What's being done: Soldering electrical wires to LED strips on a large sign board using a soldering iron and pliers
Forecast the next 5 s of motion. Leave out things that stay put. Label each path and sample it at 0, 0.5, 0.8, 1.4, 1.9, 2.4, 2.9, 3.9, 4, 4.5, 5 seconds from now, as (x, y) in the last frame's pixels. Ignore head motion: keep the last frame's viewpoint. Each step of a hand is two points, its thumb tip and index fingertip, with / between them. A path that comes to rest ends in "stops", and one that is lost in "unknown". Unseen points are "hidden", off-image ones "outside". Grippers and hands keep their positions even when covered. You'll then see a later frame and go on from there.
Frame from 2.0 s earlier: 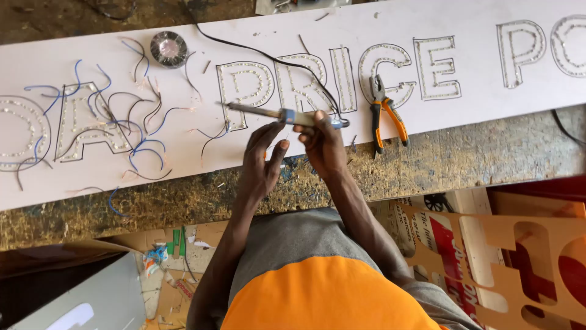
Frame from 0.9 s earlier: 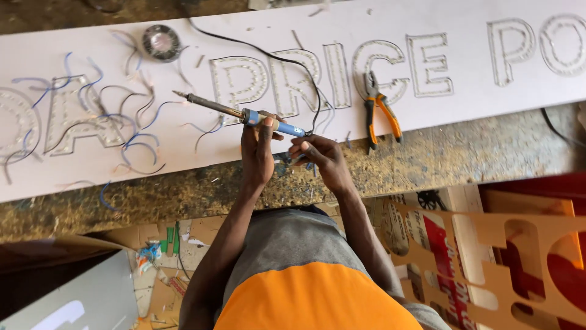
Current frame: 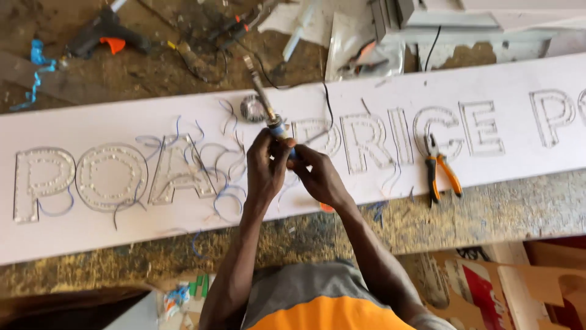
blue-handled soldering iron: (274, 122) (274, 24) (271, 26) (277, 32) stops
long white LED sign board: (293, 156) (293, 156) (293, 156) (293, 156) (293, 156) (293, 156) (293, 156) outside outside outside outside
left hand: (293, 139)/(287, 141) (276, 71)/(272, 63) (262, 73)/(253, 66) (250, 118)/(248, 105) (132, 235)/(136, 224) (19, 313)/(19, 294) outside outside outside outside outside
right hand: (286, 161)/(283, 160) (285, 57)/(288, 52) (277, 54)/(283, 53) (286, 83)/(290, 79) (143, 234)/(133, 226) (29, 313)/(10, 306) (8, 261)/outside outside outside outside outside

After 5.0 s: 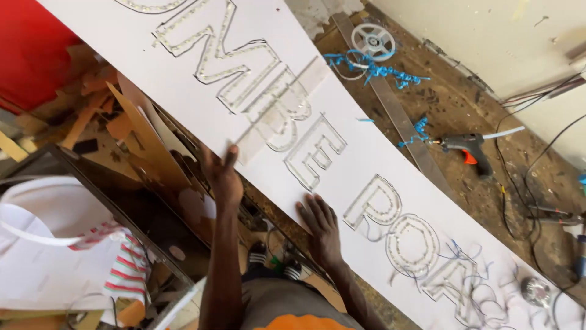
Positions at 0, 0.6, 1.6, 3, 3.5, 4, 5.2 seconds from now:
long white LED sign board: (375, 211) (375, 214) (366, 200) (320, 158) (327, 158) (324, 162) (357, 191)
left hand: (234, 157)/(202, 140) (235, 143)/(186, 120) (198, 72)/(159, 56) (236, 121)/(246, 129) (221, 95)/(215, 102) (232, 106)/(219, 118) (266, 151)/(257, 152)
right hand: (296, 225)/(296, 206) (288, 230)/(293, 210) (267, 173)/(256, 152) (238, 145)/(236, 126) (259, 154)/(254, 135) (269, 164)/(262, 144) (289, 197)/(308, 179)

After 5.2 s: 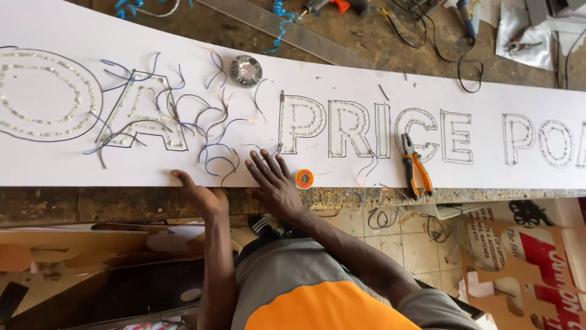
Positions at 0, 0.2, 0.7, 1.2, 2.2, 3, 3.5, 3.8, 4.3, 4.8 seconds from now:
long white LED sign board: (293, 124) (304, 126) (303, 123) (285, 121) (300, 148) stops
short blue wire: hidden hidden hidden hidden hidden (382, 211) (423, 259) (407, 285) (329, 270) (335, 267)
left hand: (186, 166)/(180, 169) (178, 174)/(169, 179) (136, 172)/(136, 171) (146, 187)/(134, 183) (215, 186)/(185, 190) (372, 212)/(372, 202) (423, 265)/(420, 254) (398, 271)/(396, 268) (328, 265)/(328, 263) (315, 242)/(320, 238)
right hand: (245, 189)/(246, 161) (246, 193)/(246, 164) (228, 188)/(221, 163) (210, 186)/(200, 163) (314, 195)/(306, 188) (384, 196)/(378, 193) (424, 255)/(421, 253) (414, 288)/(412, 281) (335, 272)/(333, 271) (336, 270)/(342, 268)

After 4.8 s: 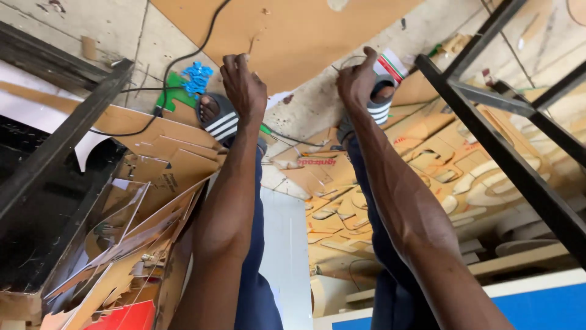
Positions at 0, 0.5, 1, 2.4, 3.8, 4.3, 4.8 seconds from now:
short blue wire: (346, 63) (346, 63) (332, 265) hidden hidden hidden hidden
short brown wire: (251, 46) (287, 73) outside hidden hidden hidden hidden
left hand: (254, 76)/(249, 60) (284, 75)/(278, 75) (303, 263)/(296, 261) unknown
right hand: (351, 71)/(365, 48) (346, 68)/(346, 63) (329, 258)/(332, 243) unknown

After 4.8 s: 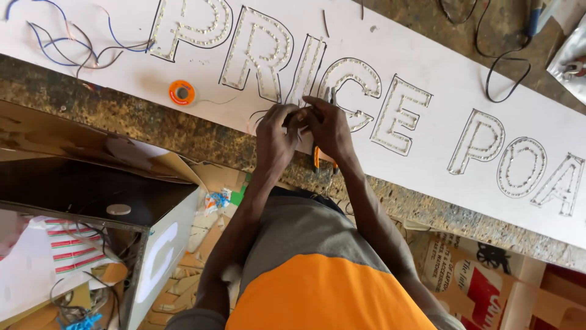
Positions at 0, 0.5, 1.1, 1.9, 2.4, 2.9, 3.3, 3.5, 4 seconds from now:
orange and black pliers: (328, 128) (328, 128) (319, 123) (339, 118) (411, 53) (420, 60) stops
short blue wire: (301, 112) (305, 116) (292, 116) (306, 133) stops
short brown wire: (293, 117) hidden hidden (290, 116) (302, 135) (261, 114) (77, 83) (65, 80) (26, 57)
left hand: (299, 112)/(300, 109) (300, 121)/(303, 113) (295, 115)/(291, 113) (290, 115)/(295, 109) (306, 133)/(312, 126) (249, 110)/(252, 105) (94, 97)/(85, 90) (66, 90)/(61, 86) (35, 46)/(23, 51)
right hand: (304, 113)/(303, 101) (310, 111)/(310, 91) (307, 149)/(310, 123) (340, 132)/(339, 122) (418, 73)/(399, 54) (278, 111)/(264, 111) (162, 107)/(150, 104) (131, 95)/(118, 91) (69, 38)/(60, 35)

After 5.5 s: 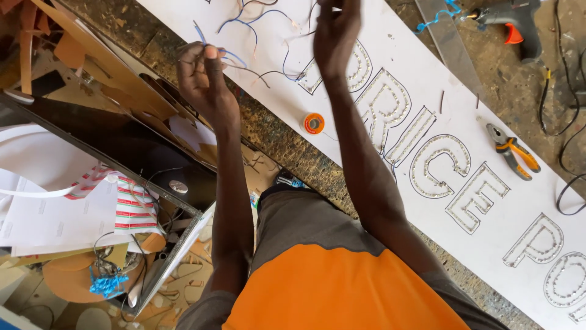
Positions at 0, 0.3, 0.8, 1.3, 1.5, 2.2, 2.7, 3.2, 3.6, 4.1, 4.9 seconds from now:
short brown wire: (254, 73) (286, 91) (341, 140) (449, 190) (427, 192) (409, 209) (377, 171) (327, 129) (325, 116) (351, 73) (339, 94)
short blue wire: (224, 53) (270, 68) (367, 115) (503, 200) (531, 239) (432, 200) stops
short blue wire: (201, 37) (258, 49) (366, 126) (386, 166) (392, 179) (412, 218) (401, 168) (382, 129) (362, 106) (366, 87) (352, 76)
left hand: (211, 52)/(211, 50) (263, 60)/(259, 61) (366, 121)/(365, 120) (440, 192)/(442, 194) (421, 196)/(426, 197) (411, 209)/(408, 204) (395, 152)/(392, 149) (346, 98)/(343, 92) (340, 97)/(337, 89) (350, 75)/(350, 70) (337, 108)/(351, 96)
right hand: (328, 5)/outside (347, 36)/(352, 38) (379, 118)/(381, 107) (528, 212)/(527, 215) (562, 246)/(562, 251) (468, 192)/(468, 181) (405, 179)/(398, 183) (381, 133)/(374, 133) (366, 103)/(362, 99) (363, 92)/(361, 90) (346, 87)/(350, 86)

